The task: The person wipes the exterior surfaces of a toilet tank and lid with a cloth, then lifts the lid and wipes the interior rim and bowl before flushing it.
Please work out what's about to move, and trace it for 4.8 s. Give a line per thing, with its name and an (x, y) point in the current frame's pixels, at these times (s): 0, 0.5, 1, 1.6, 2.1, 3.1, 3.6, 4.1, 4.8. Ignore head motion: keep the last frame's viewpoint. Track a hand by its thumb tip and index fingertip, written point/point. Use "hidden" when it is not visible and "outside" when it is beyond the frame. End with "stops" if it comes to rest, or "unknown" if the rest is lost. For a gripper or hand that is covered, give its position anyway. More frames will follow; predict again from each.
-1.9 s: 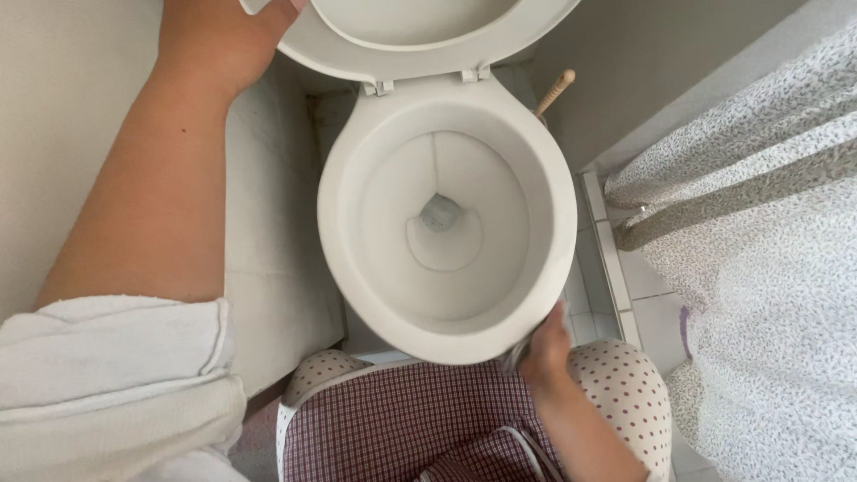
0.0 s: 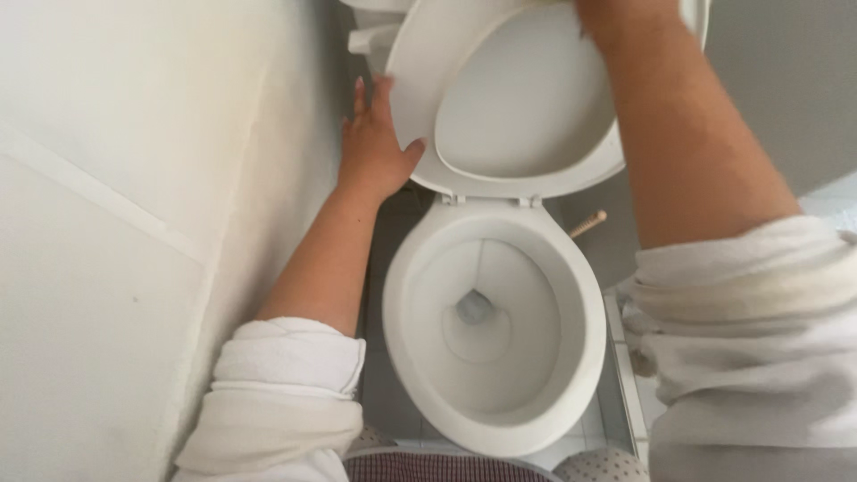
white toilet seat ring: (422, 100) (435, 85) (434, 80) (433, 71) (435, 78) (430, 80) stops
left hand: (417, 146)/(385, 80) (413, 51)/(363, 35) (418, 57)/(363, 46) (412, 60)/(363, 54) stops

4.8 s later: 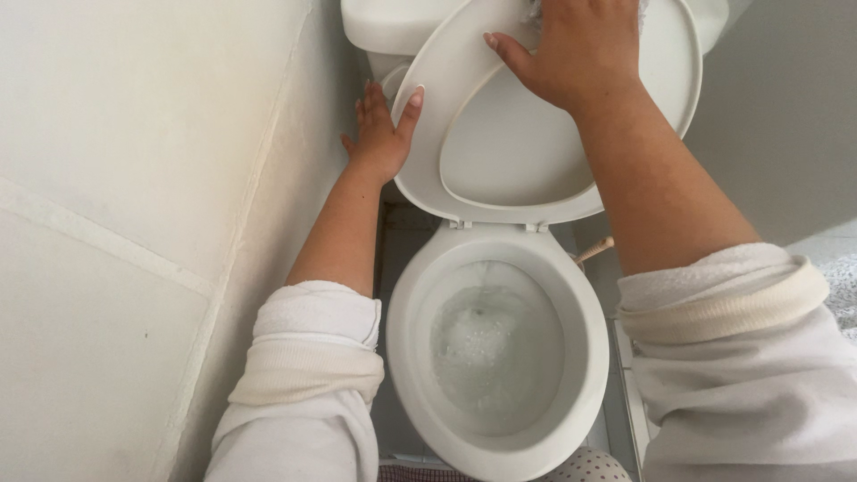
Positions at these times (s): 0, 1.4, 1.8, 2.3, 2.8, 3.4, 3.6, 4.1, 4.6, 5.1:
light gray cleaning cloth: (537, 11) hidden (555, 12) (593, 341) (540, 246) (602, 324) (608, 385) (531, 441) (418, 378) (451, 243)
white toilet seat ring: (438, 110) (439, 106) (440, 104) (448, 102) (446, 110) (437, 114) (438, 124) (433, 163) (433, 176) (437, 192)
left hand: (421, 97)/(376, 84) (430, 114)/(374, 88) (467, 140)/(407, 59) (467, 158)/(409, 66) (466, 166)/(409, 82) (448, 170)/(404, 76) (444, 171)/(405, 75) (458, 163)/(421, 115) (462, 159)/(432, 123) (467, 161)/(434, 129)

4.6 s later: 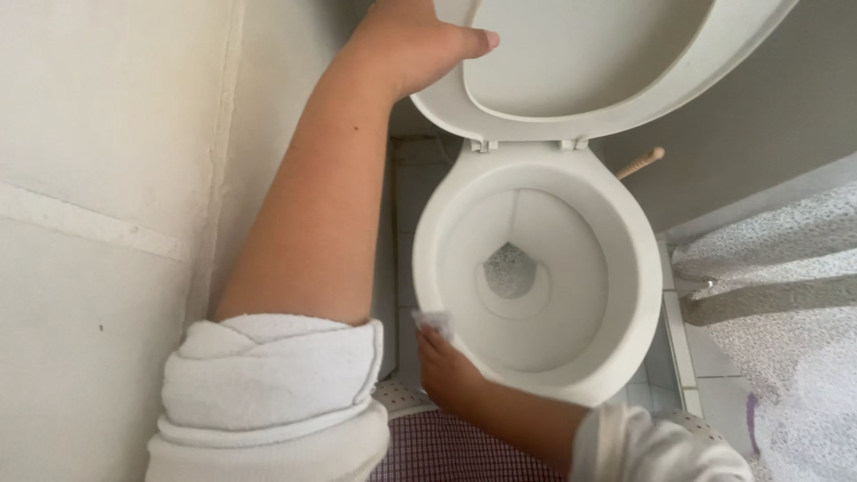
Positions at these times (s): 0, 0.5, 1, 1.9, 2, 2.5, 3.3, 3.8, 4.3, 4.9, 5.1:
light gray cleaning cloth: (433, 325) (464, 178) (445, 364) (688, 276) (738, 281) (769, 289) (527, 374) (430, 313) (618, 227) (457, 372) (540, 390)
white toilet seat ring: (449, 80) (461, 106) (421, 76) (429, 49) (434, 82) (426, 265) stops
left hand: (491, 44)/(447, 1) (496, 51)/(449, 13) (472, 56)/outside (473, 128)/(406, 41) (483, 179)/(410, 101) (466, 363)/(417, 316) (410, 372)/(380, 336) (413, 362)/(392, 327) (421, 353)/(405, 316) (411, 348)/(398, 313) (437, 326)/(424, 291)
right hand: (437, 387)/(436, 361) (418, 202)/(432, 188) (454, 421)/(440, 408) (731, 275)/(721, 267) (792, 272)/(766, 261) (841, 276)/(811, 253) (536, 403)/(511, 375) (437, 369)/(416, 337) (615, 257)/(613, 231) (474, 415)/(441, 390) (590, 422)/(552, 386)

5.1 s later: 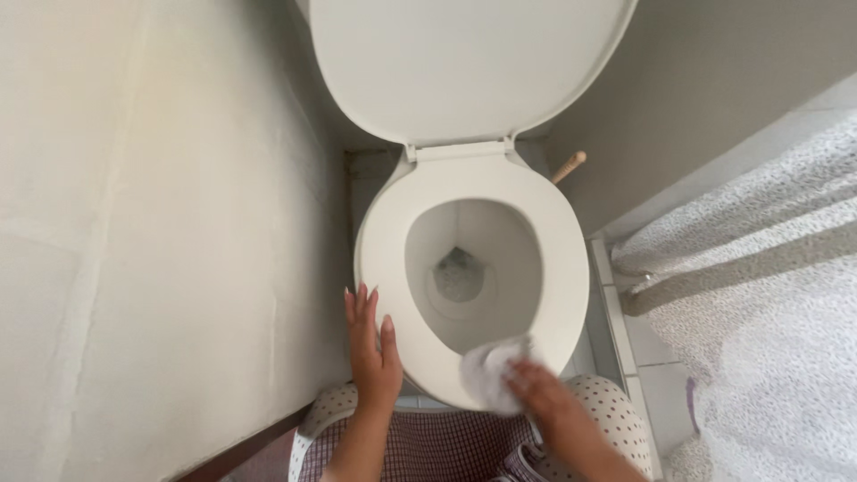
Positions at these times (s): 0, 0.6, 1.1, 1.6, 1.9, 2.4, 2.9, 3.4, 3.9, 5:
light gray cleaning cloth: (495, 371) (508, 368) (555, 163) (361, 102) (367, 66) (508, 116) (534, 60) outside (428, 149) outside
left hand: (386, 319)/(374, 290) (415, 303)/(387, 270) (423, 297)/(390, 267) (433, 292)/(401, 264) stops
right hand: (544, 396)/(506, 366) (535, 403)/(506, 374) (577, 181)/(561, 165) (406, 120)/(383, 98) (428, 82)/(391, 67) (509, 152)/(501, 122) (518, 92)/(523, 57) outside (458, 162)/(436, 149) (593, 28)/outside

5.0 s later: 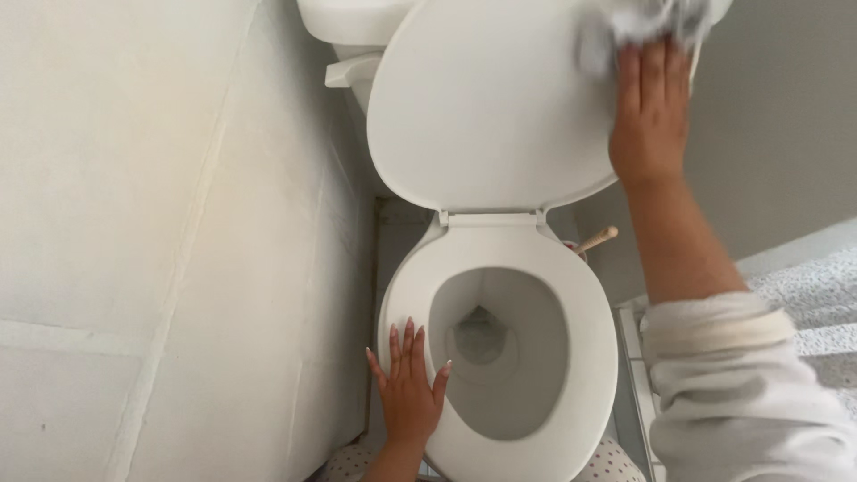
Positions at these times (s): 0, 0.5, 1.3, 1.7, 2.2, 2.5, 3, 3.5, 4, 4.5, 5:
light gray cleaning cloth: (649, 27) (540, 216) (528, 175) (534, 258) (589, 311) (614, 309) outside (600, 287) (472, 421) (561, 247) (554, 312)
white oval toilet lid: (525, 94) (525, 94) (525, 94) (525, 94) (525, 94) (525, 94) (498, 79) (507, 269) (497, 335) stops
left hand: (449, 363)/(418, 330) (447, 363)/(417, 330) (444, 361)/(415, 329) (443, 361)/(420, 330) (443, 366)/(427, 339) (423, 358)/(410, 337) (427, 361)/(406, 338) (404, 380)/(379, 352) (376, 372)/(368, 346) (410, 363)/(384, 340) (412, 358)/(385, 336)
right hand: (635, 105)/(625, 56) (566, 217)/(546, 194) (536, 209)/(517, 179) (561, 241)/(540, 215) (621, 295)/(598, 277) (649, 288)/(620, 283) outside (626, 348)/(605, 307) (500, 443)/(486, 411) (554, 265)/(553, 243) (559, 345)/(544, 321)

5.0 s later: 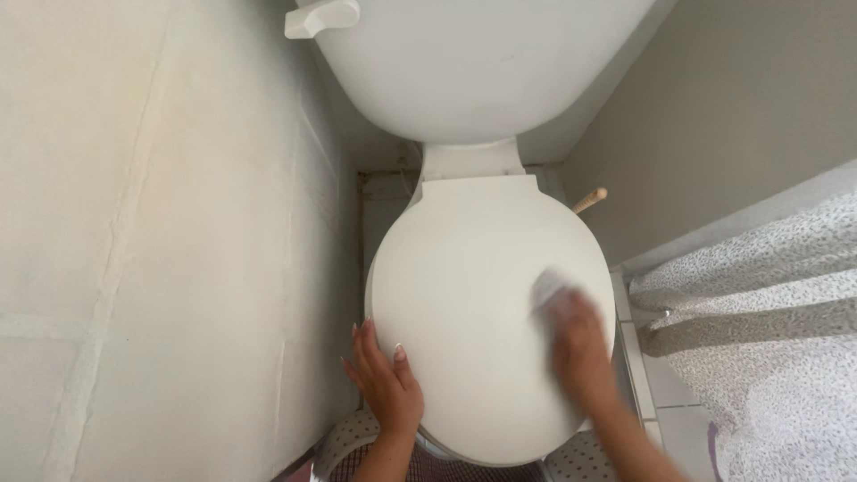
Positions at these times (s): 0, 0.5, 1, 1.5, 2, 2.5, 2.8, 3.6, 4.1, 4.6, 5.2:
light gray cleaning cloth: (552, 295) (407, 187) (527, 163) (510, 267) (591, 216) outside (398, 3) (483, 136) outside outside (622, 81)
right hand: (557, 330)/(541, 304) (426, 194)/(402, 184) (548, 183)/(528, 165) (515, 328)/(499, 299) (634, 204)/(615, 189) (426, 9)/outside (476, 49)/(427, 32) (514, 150)/(498, 142) outside outside (629, 101)/(630, 94)

